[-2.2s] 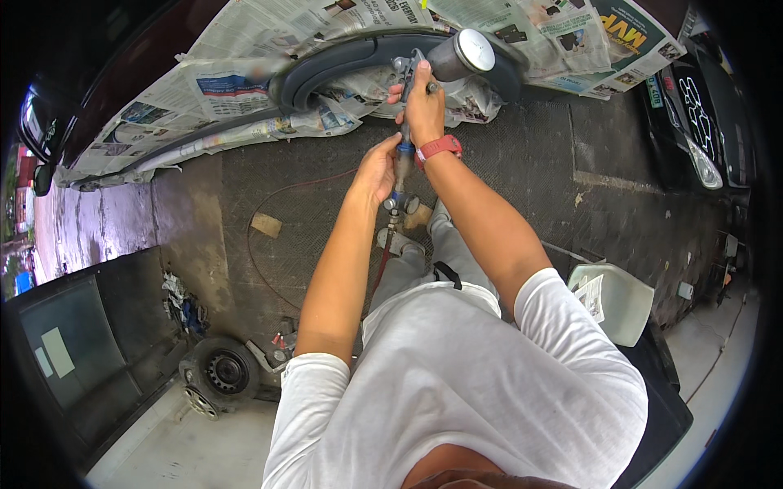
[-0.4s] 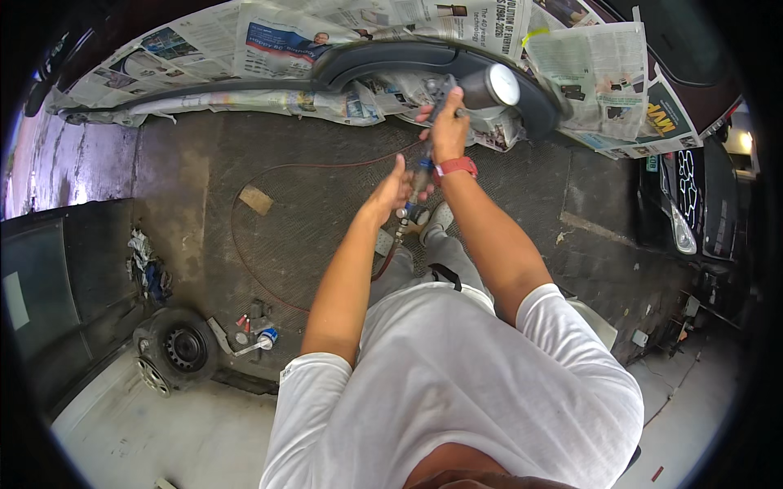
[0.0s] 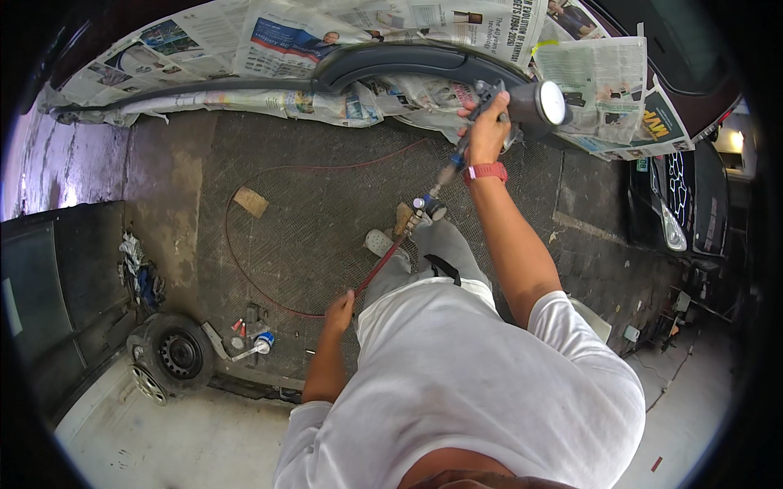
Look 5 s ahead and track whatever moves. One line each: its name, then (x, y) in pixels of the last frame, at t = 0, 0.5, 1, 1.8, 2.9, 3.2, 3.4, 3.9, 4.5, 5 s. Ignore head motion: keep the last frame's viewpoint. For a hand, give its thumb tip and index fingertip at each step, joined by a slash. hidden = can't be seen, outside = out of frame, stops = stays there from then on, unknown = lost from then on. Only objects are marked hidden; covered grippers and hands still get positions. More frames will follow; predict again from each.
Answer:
paint spray gun with metal cup: (492, 105) (372, 75) (319, 103) (465, 109) (569, 156) (547, 162) (516, 153) (547, 168) (578, 189) (591, 188)
red air hose: (343, 308) (310, 347) (289, 347) (253, 304) (309, 245) (294, 223) (298, 199) (338, 183) (372, 237) (413, 247)
left hand: (350, 290)/(354, 303) (318, 339)/(312, 350) (293, 339)/(285, 354) (253, 303)/(253, 308) (312, 248)/(302, 250) (295, 222)/(284, 230) (297, 201)/(283, 206) (345, 186)/(331, 183) (376, 240)/(363, 243) (422, 250)/(401, 258)
right hand: (506, 93)/(482, 96) (361, 70)/(370, 68) (307, 100)/(318, 97) (474, 102)/(458, 102) (585, 154)/(562, 147) (551, 162)/(534, 156) (519, 155)/(505, 143) (546, 170)/(545, 161) (581, 188)/(574, 182) (596, 186)/(586, 181)

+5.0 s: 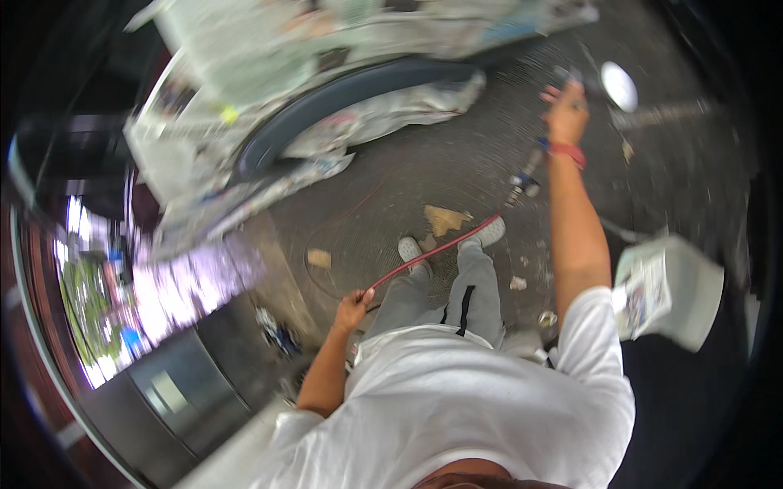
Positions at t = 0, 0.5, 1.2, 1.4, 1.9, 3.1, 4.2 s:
paint spray gun with metal cup: (573, 88) (443, 159) (256, 250) (226, 255) (181, 271) (181, 267) (176, 272)
red air hose: (369, 289) (346, 330) (242, 373) (217, 368) (185, 349) (172, 298) (183, 280)
left hand: (373, 292)/(367, 300) (349, 329)/(342, 333) (246, 372)/(241, 372) (224, 365)/(219, 364) (190, 348)/(187, 348) (171, 299)/(169, 297) (200, 302)/(206, 304)
right hand: (573, 81)/(563, 80) (436, 159)/(442, 144) (242, 254)/(257, 236) (216, 258)/(229, 246) (176, 274)/(184, 268) (172, 265)/(180, 257) (171, 268)/(176, 268)

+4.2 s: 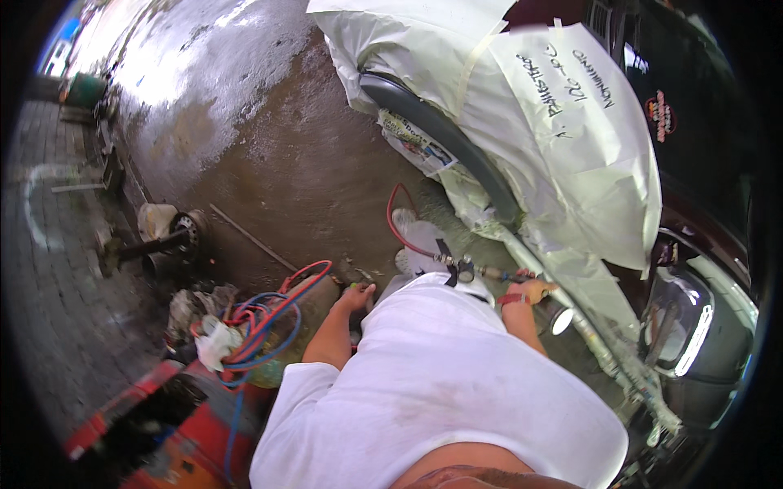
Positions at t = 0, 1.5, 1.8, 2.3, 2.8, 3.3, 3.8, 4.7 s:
paint spray gun with metal cup: (538, 289) (329, 97) (337, 97) (343, 105) (347, 91) (348, 85) (395, 113) (348, 95)
red air hose: (394, 202) (327, 155) (316, 161) (316, 146) (314, 150) (318, 145) (301, 149) (334, 152)
left hand: (374, 286)/(365, 287) (247, 132)/(248, 135) (298, 129)/(304, 141) (303, 133)/(309, 139) (305, 120)/(309, 126) (305, 113)/(315, 128) (232, 137)/(231, 142) (248, 136)/(250, 139)
right hand: (556, 285)/(536, 274) (317, 90)/(338, 96) (328, 88)/(336, 96) (330, 90)/(344, 101) (335, 79)/(347, 93) (340, 76)/(346, 89) (396, 106)/(391, 116) (334, 88)/(352, 96)

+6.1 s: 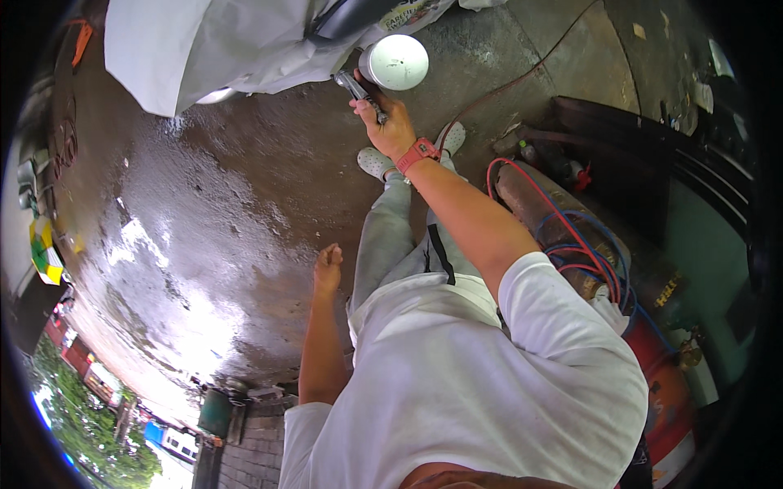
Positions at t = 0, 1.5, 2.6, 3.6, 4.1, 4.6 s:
paint spray gun with metal cup: (367, 86) (575, 9) outside outside outside outside
red air hose: (477, 100) (545, 119) (545, 126) (573, 127) (568, 125) (594, 93)
left hand: (337, 249)/(335, 246) (404, 206)/(395, 203) (391, 225)/(386, 224) (394, 220)/(388, 219) (398, 213)/(391, 211) (393, 164)/(383, 165)
right hand: (358, 102)/(357, 81) (576, 10)/(553, 15) outside outside outside outside

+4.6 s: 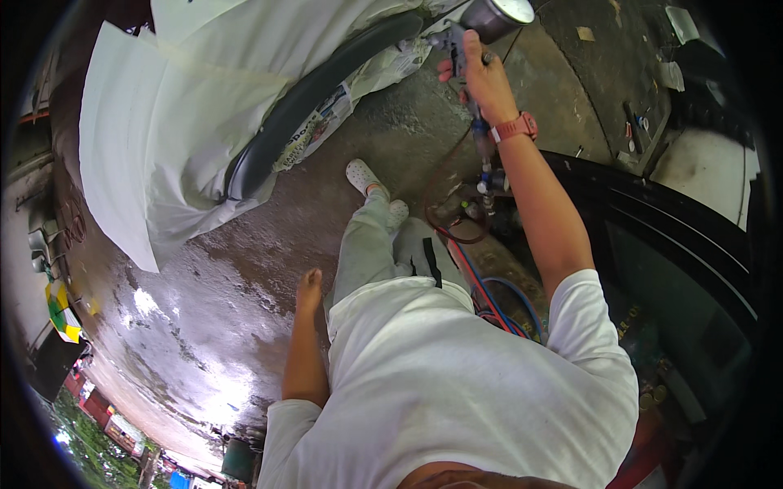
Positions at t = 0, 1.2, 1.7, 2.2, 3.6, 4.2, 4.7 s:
paint spray gun with metal cup: (460, 42) (478, 21) (476, 17) (473, 31) (465, 32) (458, 46) (456, 69)
red air hose: (431, 215) (512, 176) (521, 163) (516, 149) (495, 157) (500, 89) (495, 117)
left hand: (319, 271)/(316, 270) (369, 255)/(362, 252) (385, 245)/(376, 244) (398, 229)/(390, 226) (400, 230)/(390, 228) (421, 300)/(414, 297) (401, 304)/(397, 307)
right hand: (469, 32)/(448, 47) (487, 9)/(468, 24) (483, 7)/(465, 23) (484, 25)/(466, 31) (474, 20)/(461, 33) (462, 44)/(451, 53) (461, 69)/(448, 65)

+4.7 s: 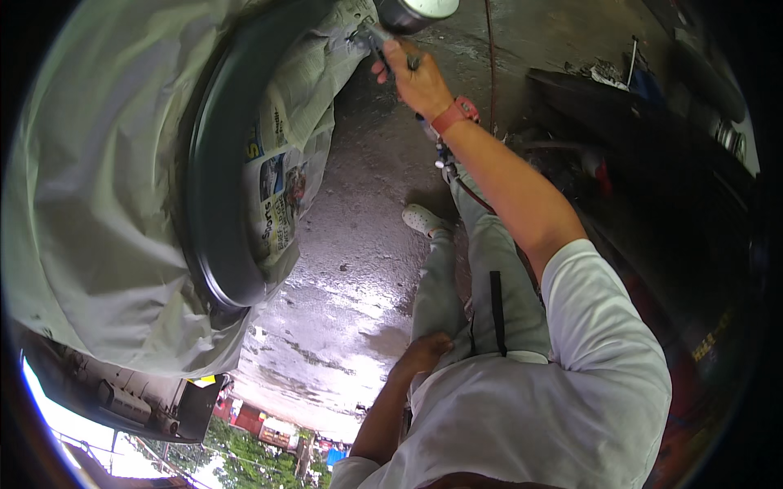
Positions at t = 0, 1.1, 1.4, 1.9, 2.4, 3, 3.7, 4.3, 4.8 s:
paint spray gun with metal cup: (384, 42) (310, 228) (338, 95) (393, 3) (365, 72) (345, 73) (312, 232) (312, 267) (376, 165)
red air hose: (492, 86) (488, 207) (488, 109) (402, 212) (398, 218) (398, 215) (379, 280) (382, 294) (417, 252)
left hand: (449, 346)/(448, 346) (450, 380)/(452, 380) (454, 386)/(457, 384) (397, 297)/(383, 290) (367, 244)/(351, 243) (364, 238)/(354, 239) (360, 229)/(350, 231) (358, 229)/(348, 230) (356, 217)/(346, 217)
right hand: (387, 42)/(374, 39) (308, 244)/(301, 214) (348, 81)/(331, 107) outside/(380, 6) (370, 72)/(354, 75) (335, 79)/(342, 55) (317, 240)/(301, 228) (317, 275)/(305, 261) (375, 183)/(348, 147)

